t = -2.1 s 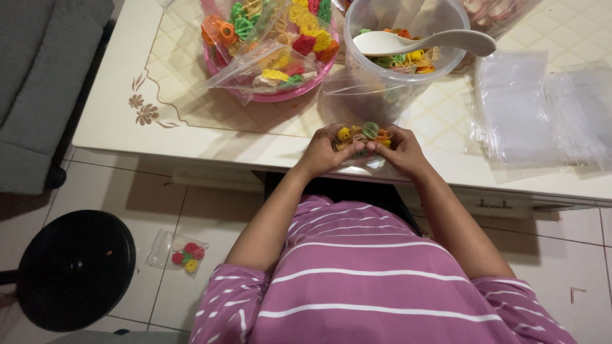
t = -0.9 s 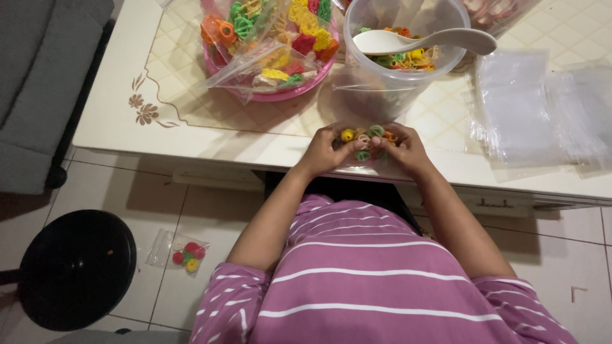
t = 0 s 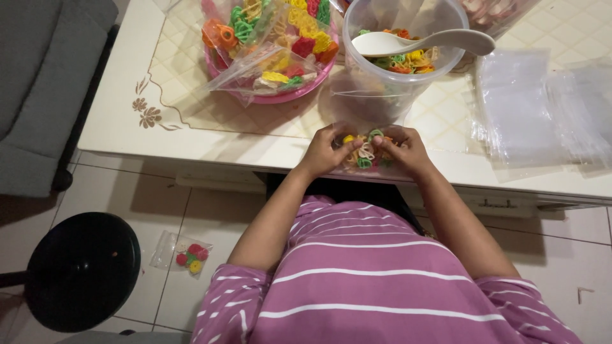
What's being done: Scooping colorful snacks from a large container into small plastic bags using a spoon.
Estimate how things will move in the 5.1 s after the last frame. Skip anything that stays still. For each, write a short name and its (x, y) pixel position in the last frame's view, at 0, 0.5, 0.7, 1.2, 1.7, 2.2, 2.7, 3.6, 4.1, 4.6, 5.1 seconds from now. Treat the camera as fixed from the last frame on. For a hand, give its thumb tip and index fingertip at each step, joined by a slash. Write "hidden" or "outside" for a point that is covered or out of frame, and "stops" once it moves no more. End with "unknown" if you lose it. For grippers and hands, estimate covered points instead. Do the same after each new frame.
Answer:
small clear bag of colorful snacks: (364, 138) (366, 139) (364, 140) (364, 147) (362, 161) (359, 167) stops
left hand: (363, 143)/(357, 136) (362, 144)/(357, 140) (363, 143)/(358, 142) (362, 139)/(356, 143) (361, 139)/(357, 143) (361, 139)/(357, 143) (361, 140)/(359, 139) (363, 142)/(361, 138) (356, 136)/(357, 141) (353, 132)/(357, 141) (351, 130)/(356, 142)

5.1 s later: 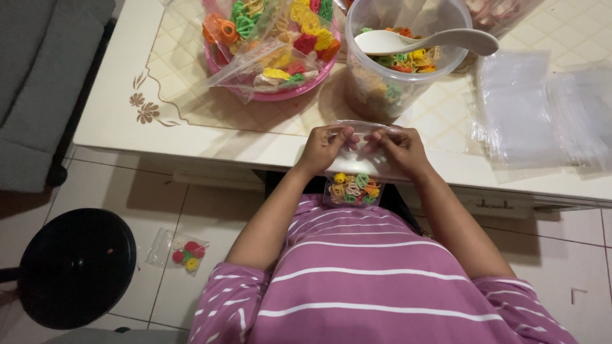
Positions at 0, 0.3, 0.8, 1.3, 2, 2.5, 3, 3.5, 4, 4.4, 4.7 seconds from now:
small clear bag of colorful snacks: (357, 165) (357, 165) (356, 164) (355, 163) (355, 163) (359, 148) (364, 133) (363, 132) (379, 128) hidden hidden
left hand: (352, 129)/(357, 141) (354, 131)/(358, 143) (353, 132)/(357, 145) (355, 132)/(357, 144) (354, 138)/(356, 143) (344, 128)/(346, 135) (352, 133)/(350, 127) (355, 141)/(352, 124) (316, 109)/(340, 113) (344, 123)/(345, 127) (346, 127)/(347, 129)
right hand: (369, 136)/(369, 143) (370, 136)/(369, 144) (370, 136)/(366, 143) (369, 137)/(367, 140) (367, 143)/(368, 145) (368, 144)/(368, 148) (364, 145)/(376, 143) (363, 154)/(368, 139) (382, 149)/(383, 132) outside/(494, 10) outside

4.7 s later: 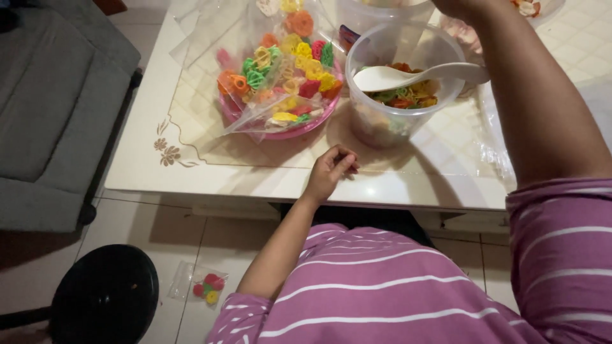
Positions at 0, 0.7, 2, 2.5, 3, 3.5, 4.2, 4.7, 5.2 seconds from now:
small clear zip bag: hidden hidden (461, 173) (400, 174) (381, 191) (396, 194) (381, 199) (398, 214) (403, 218)
left hand: (352, 158)/(353, 158) (359, 159)/(360, 162) (362, 163)/(361, 161) (378, 186)/(375, 186) (387, 204)/(363, 206) (382, 193)/(361, 207) (387, 234)/(383, 181) (395, 254)/(415, 179) (398, 262)/(424, 188)
right hand: (462, 8)/(463, 12) (511, 112)/(532, 95) (509, 157)/(492, 172) (414, 160)/(419, 140) (378, 211)/(393, 183) (401, 194)/(412, 195) (416, 213)/(410, 192) (416, 206)/(425, 206) (407, 244)/(412, 239)

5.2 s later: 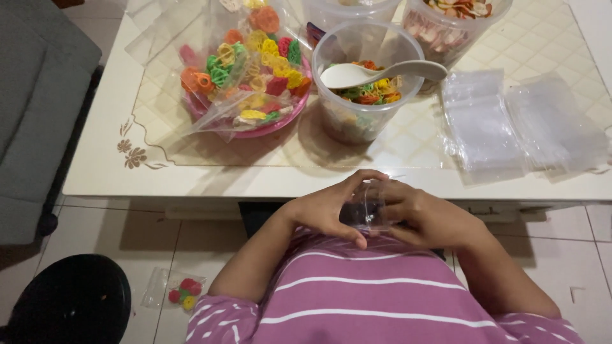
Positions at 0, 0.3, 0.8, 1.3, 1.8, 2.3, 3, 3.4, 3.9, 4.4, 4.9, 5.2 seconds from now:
small clear zip bag: (366, 208) (357, 199) (328, 179) (317, 144) (312, 137) (318, 137) (315, 126) (292, 121) (301, 114) (308, 122) (319, 125) (322, 131)
white plastic spoon: (377, 74) (377, 74) (376, 56) (376, 46) (395, 53) (393, 59) outside (377, 46) (382, 32) (381, 42) (400, 49) (389, 23)
left hand: (363, 251)/(386, 179) (359, 227)/(372, 166) (331, 211)/(340, 149) (307, 169)/(336, 119) (302, 160)/(334, 107) (301, 162)/(338, 112) (311, 118)/(327, 76) (273, 125)/(308, 89) (287, 132)/(316, 86) (299, 132)/(318, 87) (314, 130)/(332, 90) (319, 127)/(323, 82)
right hand: (369, 233)/(375, 228) (378, 229)/(371, 214) (408, 31)/(399, 38) (414, 43)/(409, 37) (440, 56)/(438, 49) (439, 55)/(432, 50) outside (398, 40)/(400, 36) (407, 15)/(404, 20) (409, 37)/(414, 32) (436, 38)/(446, 37) (435, 8)/(445, 21)

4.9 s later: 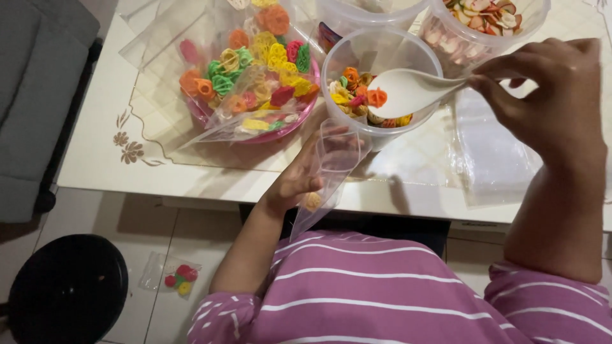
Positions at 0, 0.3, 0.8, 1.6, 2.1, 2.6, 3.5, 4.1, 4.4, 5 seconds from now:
small clear zip bag: (328, 174) (331, 175) (334, 194) (331, 193) (325, 183) (328, 182) (327, 193) (329, 191) (329, 188) (330, 183)
white plastic spoon: (426, 89) (419, 74) (410, 77) (382, 75) (401, 86) (403, 102) (379, 83) (402, 79) (403, 84) (407, 78)
left hand: (323, 184)/(346, 132) (328, 175)/(336, 117) (326, 208)/(360, 155) (321, 212)/(355, 162) (328, 186)/(345, 140) (323, 177)/(328, 121) (321, 194)/(347, 147) (322, 192)/(350, 148) (323, 190)/(349, 148) (323, 178)/(334, 124)
right hand: (466, 77)/(479, 79) (474, 58)/(484, 76) (383, 164)/(377, 171) (403, 63)/(401, 59) (448, 84)/(443, 77) (457, 89)/(458, 88) (407, 75)/(404, 73) (441, 76)/(441, 67) (450, 79)/(444, 74) (465, 61)/(464, 80)

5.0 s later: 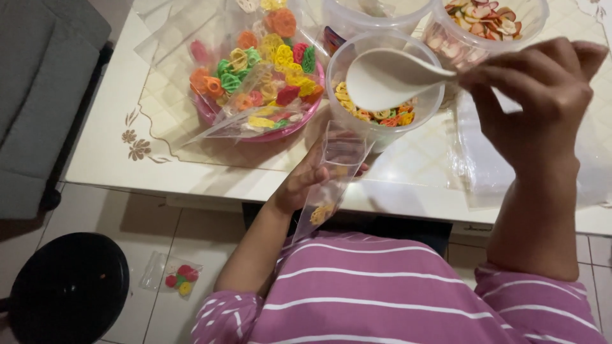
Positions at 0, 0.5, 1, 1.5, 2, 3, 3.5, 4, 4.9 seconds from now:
white plastic spoon: (409, 76) (387, 85) (391, 88) (408, 92) (391, 74) (396, 94) (384, 81) (386, 84) (399, 84)
left hand: (328, 172)/(338, 121) (324, 180)/(350, 139) (323, 181)/(349, 141) (325, 177)/(348, 133) (325, 182)/(350, 142) (325, 177)/(343, 132) (327, 180)/(353, 142) stops
right hand: (466, 61)/(465, 79) (418, 76)/(413, 75) (423, 81)/(425, 78) (458, 77)/(465, 84) (419, 56)/(413, 56) (445, 82)/(453, 83) (412, 72)/(411, 71) (419, 79)/(421, 73) (444, 79)/(442, 74)

